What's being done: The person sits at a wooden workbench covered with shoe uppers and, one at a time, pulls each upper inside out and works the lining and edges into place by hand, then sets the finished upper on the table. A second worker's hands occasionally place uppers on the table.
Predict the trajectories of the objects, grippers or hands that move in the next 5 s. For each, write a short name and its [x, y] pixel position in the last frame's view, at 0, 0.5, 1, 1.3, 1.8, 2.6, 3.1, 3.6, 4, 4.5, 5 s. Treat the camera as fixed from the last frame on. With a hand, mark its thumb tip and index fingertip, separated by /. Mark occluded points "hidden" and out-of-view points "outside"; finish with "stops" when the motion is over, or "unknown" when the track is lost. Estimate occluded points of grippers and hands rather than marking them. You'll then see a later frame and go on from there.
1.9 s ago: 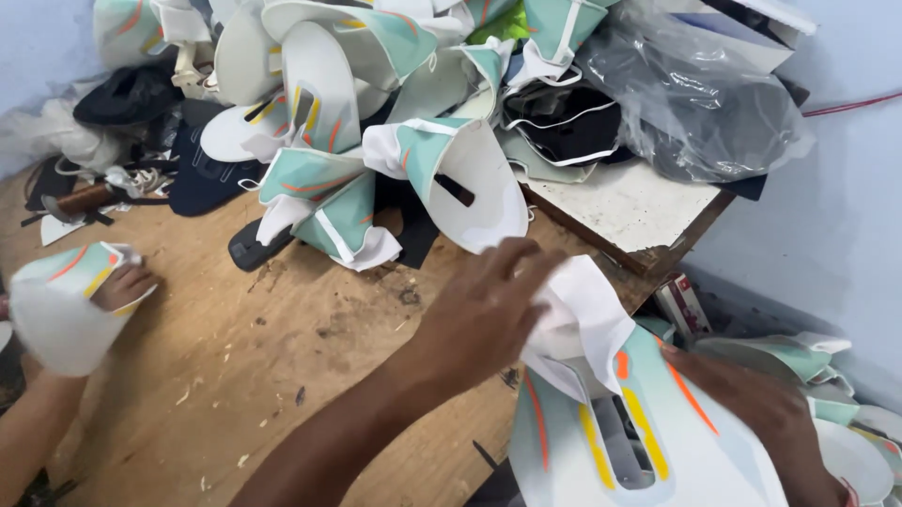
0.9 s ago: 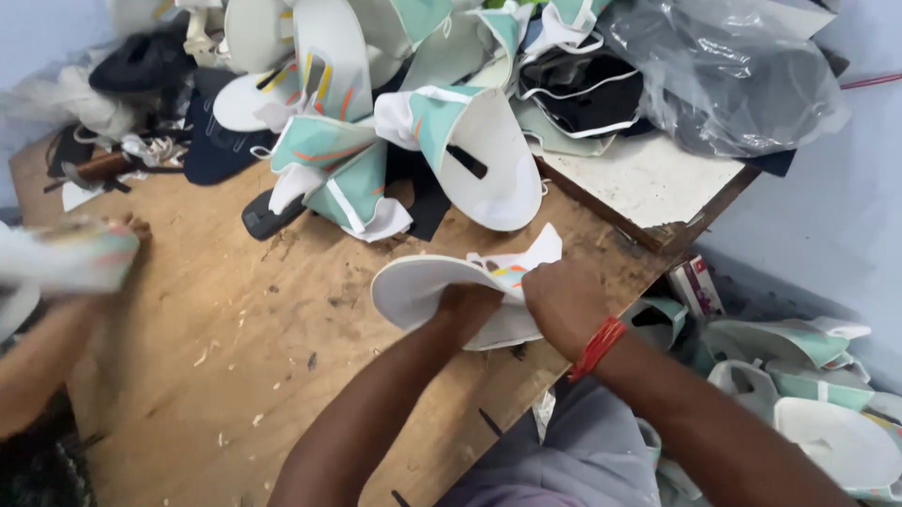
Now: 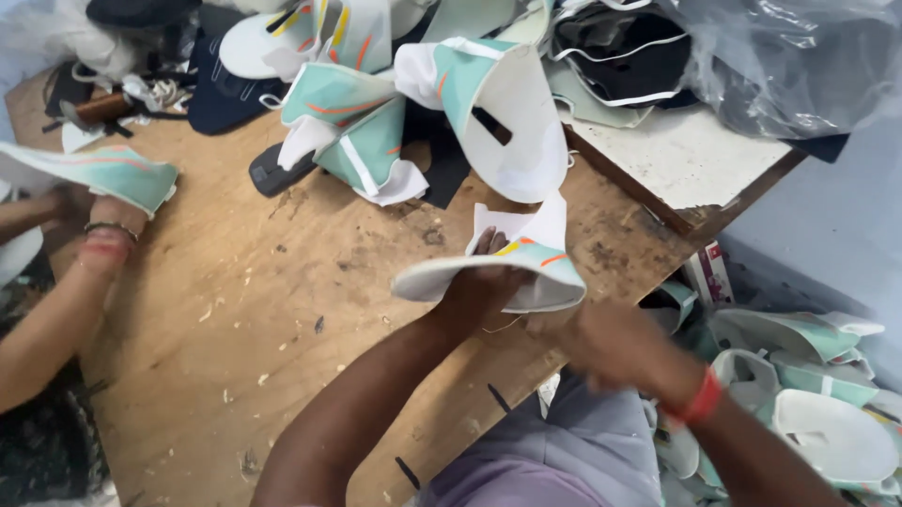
white and mint shoe upper: [500, 268] [512, 235] [513, 239] [571, 230] [579, 239] [587, 217] [606, 266] [583, 279] [608, 280] [558, 238] [557, 276]
left hand: [524, 285]/[526, 264] [540, 236]/[548, 229] [516, 288]/[531, 253] [525, 290]/[534, 258] [550, 290]/[544, 253] [561, 299]/[552, 265] [591, 298]/[591, 273] [579, 292]/[580, 271] [628, 305]/[626, 282] [546, 277]/[553, 269] [549, 287]/[553, 273]
right hand: [541, 313]/[586, 357] [529, 353]/[529, 291] [525, 277]/[521, 262] [577, 260]/[574, 247] [566, 267]/[572, 259] [540, 258]/[543, 240] [562, 269]/[547, 264] [582, 294]/[569, 271] [581, 303]/[573, 281] [579, 301]/[584, 258] [570, 296]/[566, 280]

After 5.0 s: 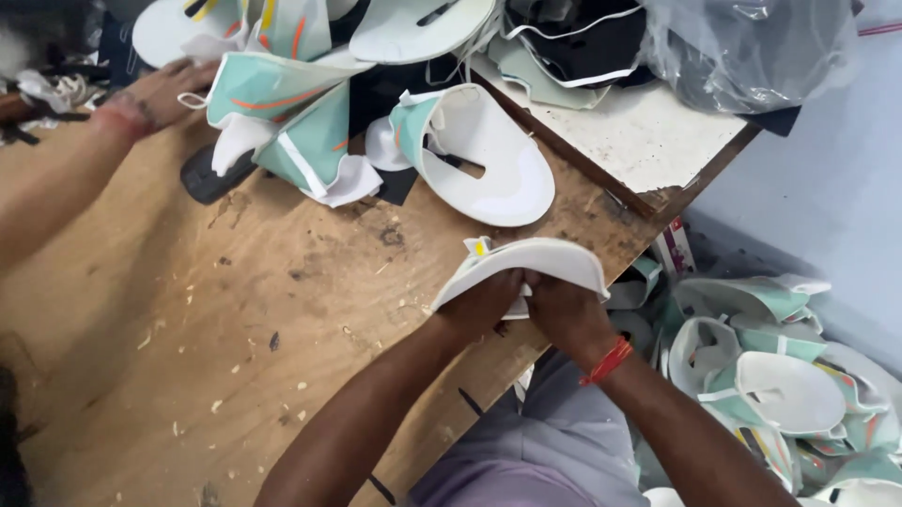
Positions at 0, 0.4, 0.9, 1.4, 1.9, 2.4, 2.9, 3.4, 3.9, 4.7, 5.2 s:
white and mint shoe upper: [519, 268] [519, 252] [540, 311] [529, 292] [430, 257] [442, 286] [443, 251] [447, 295] [463, 284] [475, 279] [485, 287]
left hand: [513, 279]/[515, 265] [517, 253]/[521, 246] [525, 276]/[541, 261] [531, 271]/[537, 259] [461, 251]/[456, 243] [496, 274]/[497, 263] [483, 258]/[479, 219] [462, 301]/[480, 271] [499, 285]/[505, 261] [491, 299]/[497, 255] [511, 325]/[512, 282]
right hand: [534, 288]/[528, 272] [526, 285]/[534, 264] [541, 287]/[537, 247] [513, 309]/[514, 266] [471, 281]/[482, 241] [511, 254]/[509, 239] [524, 271]/[516, 260] [506, 323]/[499, 294] [522, 295]/[513, 273] [504, 340]/[511, 286] [539, 322]/[533, 303]

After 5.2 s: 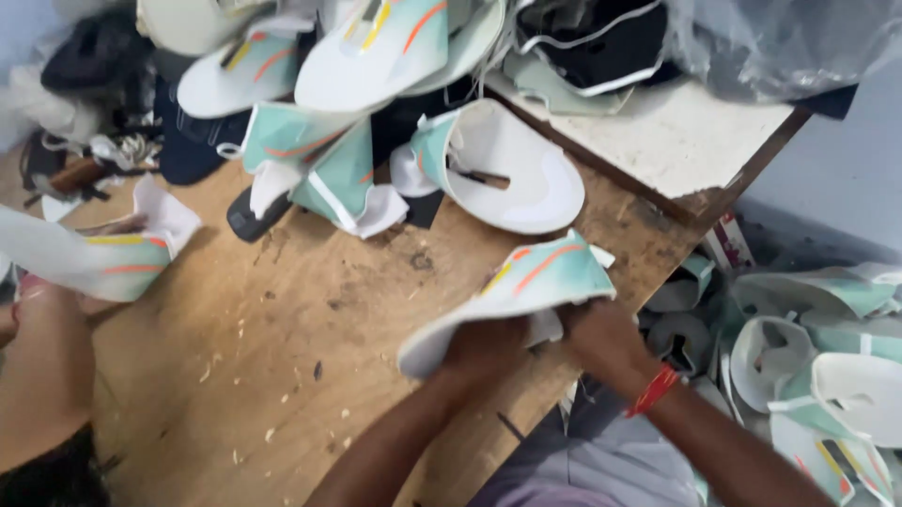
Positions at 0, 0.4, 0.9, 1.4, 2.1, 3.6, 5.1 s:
white and mint shoe upper: [510, 293] [503, 290] [502, 266] [633, 263] [624, 271] [638, 271] hidden
white and mint shoe upper: [496, 166] [496, 166] [496, 166] [496, 166] [496, 166] [496, 166] [570, 164]
left hand: [537, 332]/[538, 288] [559, 364]/[563, 324] [539, 313]/[539, 281] [551, 291]/[548, 231] [544, 280]/[563, 251] [581, 383]/[570, 300] [486, 218]/[485, 207]
right hand: [568, 328]/[562, 308] [539, 335]/[528, 317] [565, 352]/[560, 353] [602, 268]/[580, 239] [562, 271]/[568, 241] [579, 266]/[566, 242] [543, 359]/[565, 315]

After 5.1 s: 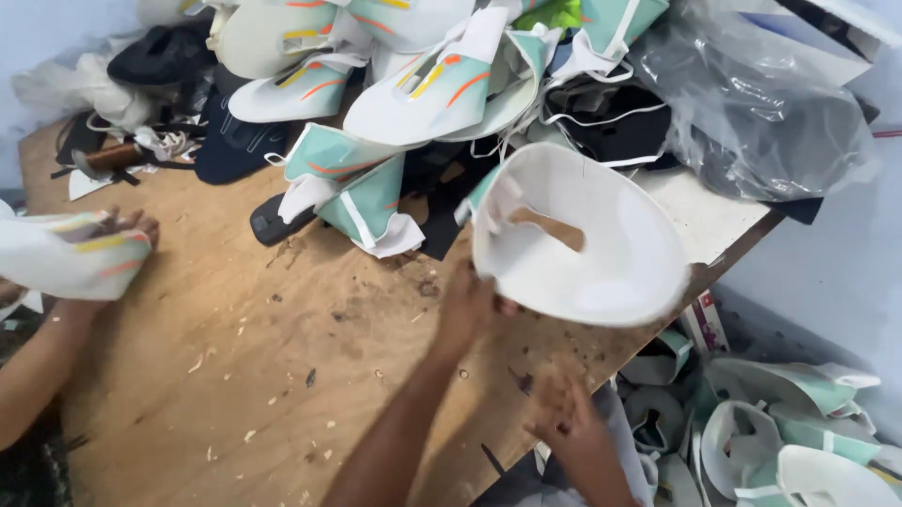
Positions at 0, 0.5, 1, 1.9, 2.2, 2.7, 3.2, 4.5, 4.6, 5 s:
white and mint shoe upper: [571, 234] [582, 407] [563, 412] [495, 305] [492, 305] [515, 316] [518, 283] [599, 311] [593, 306] [581, 280]
left hand: [492, 273]/[493, 264] [455, 303]/[469, 300] [526, 339]/[524, 259] [529, 321]/[532, 306] [514, 316]/[523, 300] [514, 314]/[517, 300] [514, 372]/[525, 339] [554, 357]/[551, 317] [566, 360]/[557, 314] [566, 352]/[555, 310]
right hand: [530, 416]/[555, 376] [645, 406]/[629, 357] [639, 400]/[591, 365] [561, 385]/[591, 388] [522, 373]/[499, 332] [531, 414]/[530, 369] [518, 325]/[523, 314] [574, 335]/[577, 317] [575, 332]/[578, 325] [551, 315]/[529, 288]

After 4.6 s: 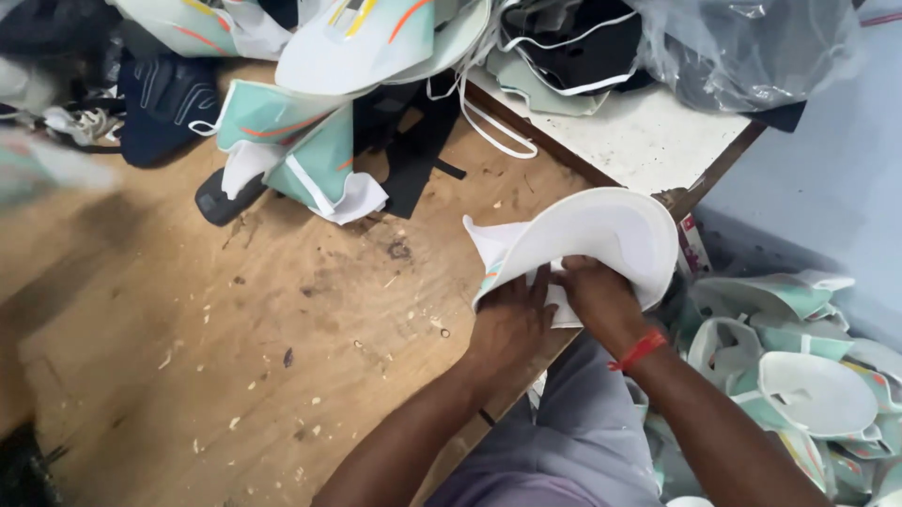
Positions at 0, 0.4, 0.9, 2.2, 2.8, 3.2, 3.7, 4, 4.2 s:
white and mint shoe upper: [578, 251] [563, 225] [561, 231] [566, 273] [508, 282] [522, 288] [542, 276] [541, 270] [537, 296]
left hand: [554, 311]/[542, 265] [554, 302]/[540, 260] [559, 306]/[547, 281] [549, 324]/[563, 281] [504, 294]/[511, 279] [517, 283]/[520, 263] [537, 274]/[536, 268] [530, 275]/[528, 266] [548, 281]/[543, 274]
right hand: [561, 280]/[564, 273] [536, 265]/[511, 239] [561, 282]/[563, 279] [561, 324]/[555, 306] [541, 303]/[526, 278] [547, 313]/[535, 278] [559, 315]/[546, 274] [560, 319]/[551, 285] [550, 322]/[541, 291]

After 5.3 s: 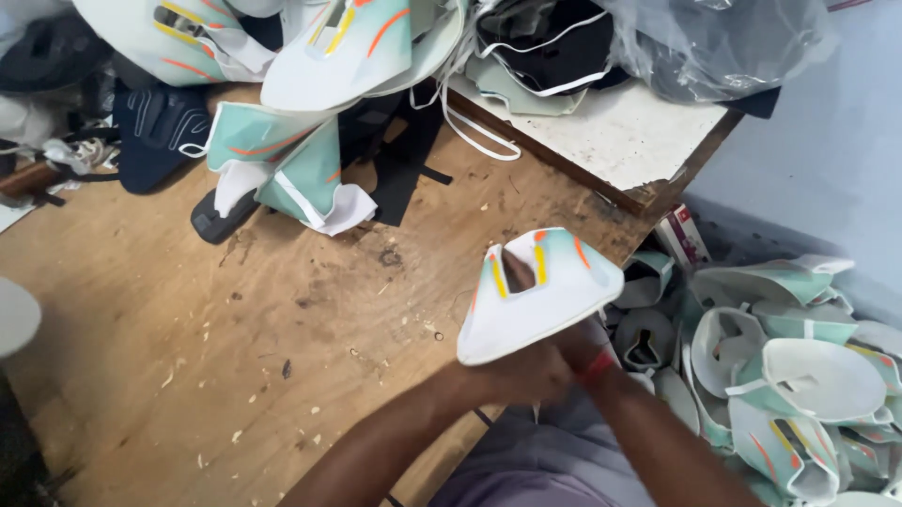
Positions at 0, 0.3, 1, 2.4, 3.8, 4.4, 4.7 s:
white and mint shoe upper: [533, 292] [451, 273] [442, 270] [471, 275] [489, 257] [566, 247] [568, 268]
left hand: [551, 276]/[553, 258] [491, 249]/[495, 239] [476, 262]/[476, 245] [491, 266]/[496, 243] [505, 291]/[484, 248] [500, 262]/[494, 227] [498, 272]/[502, 252]
right hand: [513, 308]/[518, 285] [486, 314]/[499, 261] [498, 282]/[490, 269] [530, 299]/[508, 268] [510, 332]/[510, 327] [519, 254]/[509, 238] [520, 255]/[511, 241]

